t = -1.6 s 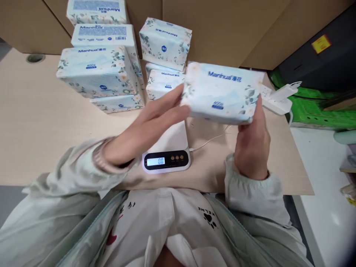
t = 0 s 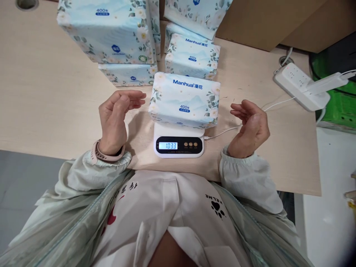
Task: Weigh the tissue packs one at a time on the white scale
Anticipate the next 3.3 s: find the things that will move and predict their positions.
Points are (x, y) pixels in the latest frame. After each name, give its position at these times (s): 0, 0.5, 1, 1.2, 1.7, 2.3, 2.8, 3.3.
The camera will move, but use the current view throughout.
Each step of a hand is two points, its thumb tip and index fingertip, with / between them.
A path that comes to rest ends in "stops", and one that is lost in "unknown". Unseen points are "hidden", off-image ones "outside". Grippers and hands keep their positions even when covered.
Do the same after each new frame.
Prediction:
blue floral tissue pack: (185, 99) (184, 99) (241, 2) (215, 26) (208, 16) stops
blue floral tissue pack: (107, 28) (107, 28) (107, 28) (107, 28) (107, 28) (181, 92) (259, 64) (259, 64)
left hand: (127, 91)/(141, 95) (149, 112)/(152, 101) (191, 55)/outside (182, 57)/(194, 22) outside (137, 121)/(143, 88) (115, 92)/(132, 82) (108, 94)/(137, 98)
right hand: (259, 115)/(243, 102) (203, 139)/(228, 97) (235, 42)/outside (212, 49)/(247, 12) (174, 25)/(163, 16) (211, 134)/(218, 97) (253, 117)/(234, 104) (245, 116)/(221, 108)

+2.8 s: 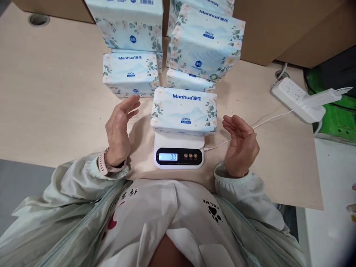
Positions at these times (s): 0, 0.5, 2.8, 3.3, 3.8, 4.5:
blue floral tissue pack: (131, 73) (131, 73) (146, 73) (187, 108) stops
left hand: (119, 109)/(136, 97) (112, 110)/(139, 112) (85, 104)/(100, 78) (120, 96)/(136, 94) (120, 99)/(139, 104) (115, 97)/(143, 108)
right hand: (252, 133)/(233, 119) (244, 132)/(221, 122) (186, 114)/(186, 78) (244, 127)/(241, 111) (233, 127)/(230, 117) (226, 128)/(221, 122)

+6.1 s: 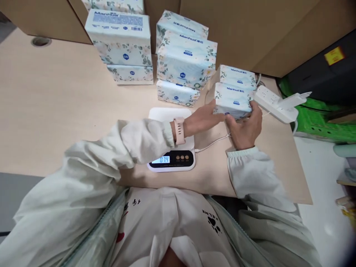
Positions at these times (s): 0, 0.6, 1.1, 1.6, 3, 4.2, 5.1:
blue floral tissue pack: (234, 101) (228, 105) stops
blue floral tissue pack: (120, 37) (120, 37) (119, 36) (67, 27) (174, 118) (252, 73) (248, 75)
blue floral tissue pack: (131, 74) (131, 74) (131, 74) (131, 74) (131, 74) (131, 74) (126, 66)
left hand: (225, 116)/(232, 108) outside/(69, 30) (83, 25)/(97, 30) (66, 60)/(70, 61) (122, 118)/(132, 113) (218, 89)/(221, 89) (114, 59)/(111, 65)
right hand: (226, 116)/(249, 101) (136, 86)/(141, 61) (122, 9)/(161, 35) (137, 118)/(145, 38) (223, 135)/(208, 131) (244, 90)/(241, 74) unknown

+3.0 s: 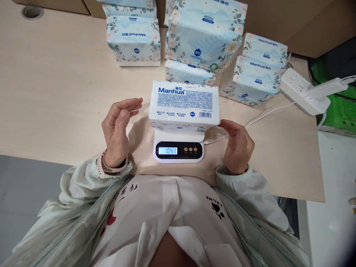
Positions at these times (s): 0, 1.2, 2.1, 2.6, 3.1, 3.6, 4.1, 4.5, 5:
blue floral tissue pack: (184, 106) (287, 49) (282, 52) stops
blue floral tissue pack: (134, 40) (134, 40) (129, 42) (185, 96) (185, 105) stops
left hand: (125, 105)/(137, 100) (240, 71)/(243, 71) (114, 33)/(111, 41) (148, 129)/(154, 101) (112, 93)/(124, 83) (120, 107)/(136, 100) (130, 101)/(138, 104) (133, 103)/(137, 108) (136, 104)/(137, 109)
right hand: (239, 128)/(220, 122) (274, 73)/(271, 52) unknown

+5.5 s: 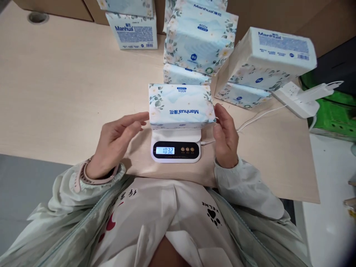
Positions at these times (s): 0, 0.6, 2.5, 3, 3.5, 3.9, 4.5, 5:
blue floral tissue pack: (181, 105) (246, 105) (241, 104) stops
blue floral tissue pack: (127, 7) (127, 7) (104, 22) (179, 101) (180, 106) stops
left hand: (142, 121)/(149, 117) (225, 117)/(224, 123) (51, 7)/outside (138, 127)/(140, 90) (112, 111)/(121, 99) (114, 110)/(127, 101) (123, 111)/(132, 106) (129, 110)/(136, 104)
right hand: (212, 126)/(213, 105) (251, 116)/(265, 107) (107, 26)/(136, 33) (202, 135)/(196, 108) (250, 140)/(234, 123) (250, 136)/(227, 126) stops

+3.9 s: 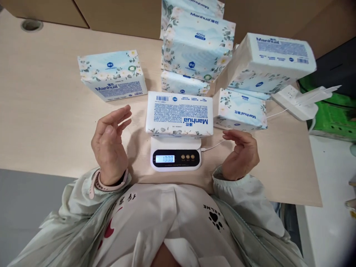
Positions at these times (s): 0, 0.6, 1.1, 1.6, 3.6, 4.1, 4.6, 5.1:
blue floral tissue pack: (113, 75) (113, 75) (113, 75) (113, 75) outside (182, 125) stops
left hand: (111, 123)/(124, 112) (121, 122)/(130, 117) (127, 121)/(134, 115) (127, 117)/(138, 109) unknown
right hand: (251, 145)/(227, 134) (252, 148)/(226, 135) (251, 148)/(225, 136) (250, 144)/(221, 133) outside (197, 147)/(215, 126) (196, 183)/(182, 168) (114, 195)/(112, 183)

